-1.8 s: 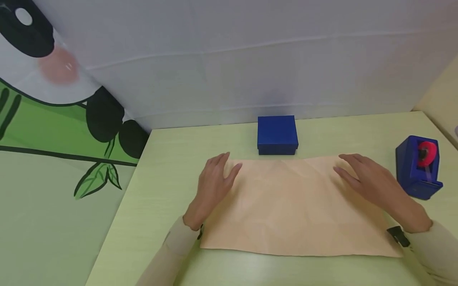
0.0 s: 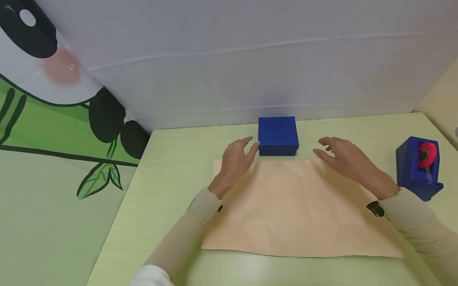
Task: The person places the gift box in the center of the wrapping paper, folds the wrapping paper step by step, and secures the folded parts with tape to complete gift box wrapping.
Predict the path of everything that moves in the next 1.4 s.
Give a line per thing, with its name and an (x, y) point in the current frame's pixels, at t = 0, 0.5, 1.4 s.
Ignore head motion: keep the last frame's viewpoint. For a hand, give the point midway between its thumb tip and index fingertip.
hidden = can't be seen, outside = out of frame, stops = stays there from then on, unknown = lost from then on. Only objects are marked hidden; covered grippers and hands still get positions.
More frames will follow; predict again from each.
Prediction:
left hand: (249, 141) (254, 137) (260, 134)
right hand: (309, 148) (300, 144) (285, 136)

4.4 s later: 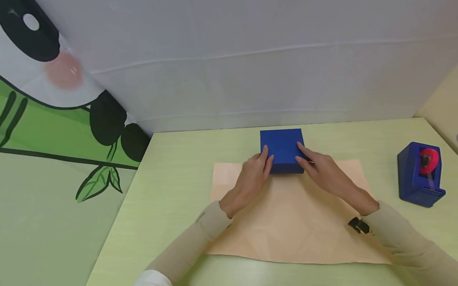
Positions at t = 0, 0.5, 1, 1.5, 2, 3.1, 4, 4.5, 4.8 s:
blue square gift box: (282, 150) (283, 157) (284, 163) (285, 171) (286, 178) (289, 193) (290, 200) stops
left hand: (263, 152) (264, 159) (265, 167) (266, 175) (267, 182) (268, 196) (271, 205) stops
right hand: (290, 152) (291, 158) (293, 166) (294, 174) (295, 180) (297, 197) (299, 204) stops

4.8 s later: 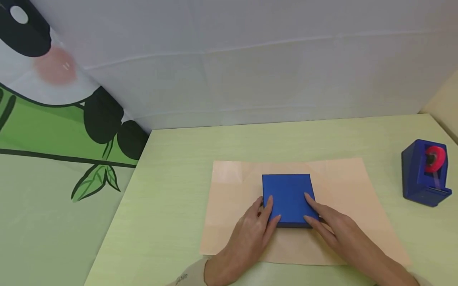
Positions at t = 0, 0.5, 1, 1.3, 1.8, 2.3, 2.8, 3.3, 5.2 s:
peach and olive wrapping paper sheet: (295, 211) (295, 211) (295, 211) (295, 211) (295, 211) (295, 211) (301, 204) (302, 204) (299, 214)
left hand: (270, 207) (270, 209) (277, 214) (278, 216) (278, 216) (281, 210) (283, 209) (282, 210) (278, 218)
right hand: (299, 207) (299, 207) (308, 203) (317, 199) (330, 198) (346, 185) (362, 183) (365, 183) (361, 208)

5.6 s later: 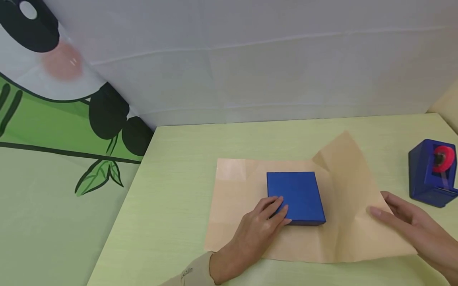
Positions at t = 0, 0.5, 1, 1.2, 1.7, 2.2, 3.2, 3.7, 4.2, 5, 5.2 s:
peach and olive wrapping paper sheet: (303, 208) (304, 198) (299, 198) (298, 198) (289, 204) (279, 219) (280, 218) (282, 215) stops
left hand: (283, 214) (287, 205) (288, 205) (287, 205) (284, 210) (277, 221) (276, 222) (274, 215) (277, 208) stops
right hand: (363, 199) (345, 191) (332, 192) (326, 189) (309, 199) (302, 213) (301, 211) (296, 199) (296, 207) (313, 259) (316, 266)

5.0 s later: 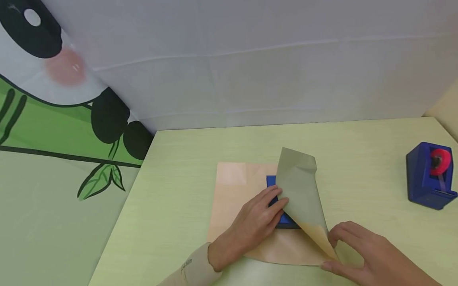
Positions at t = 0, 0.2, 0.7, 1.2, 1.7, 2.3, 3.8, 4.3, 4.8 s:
right hand: (318, 253) (321, 260) (323, 265) (312, 234) (304, 204) (303, 183) (302, 157) (305, 154) (302, 151)

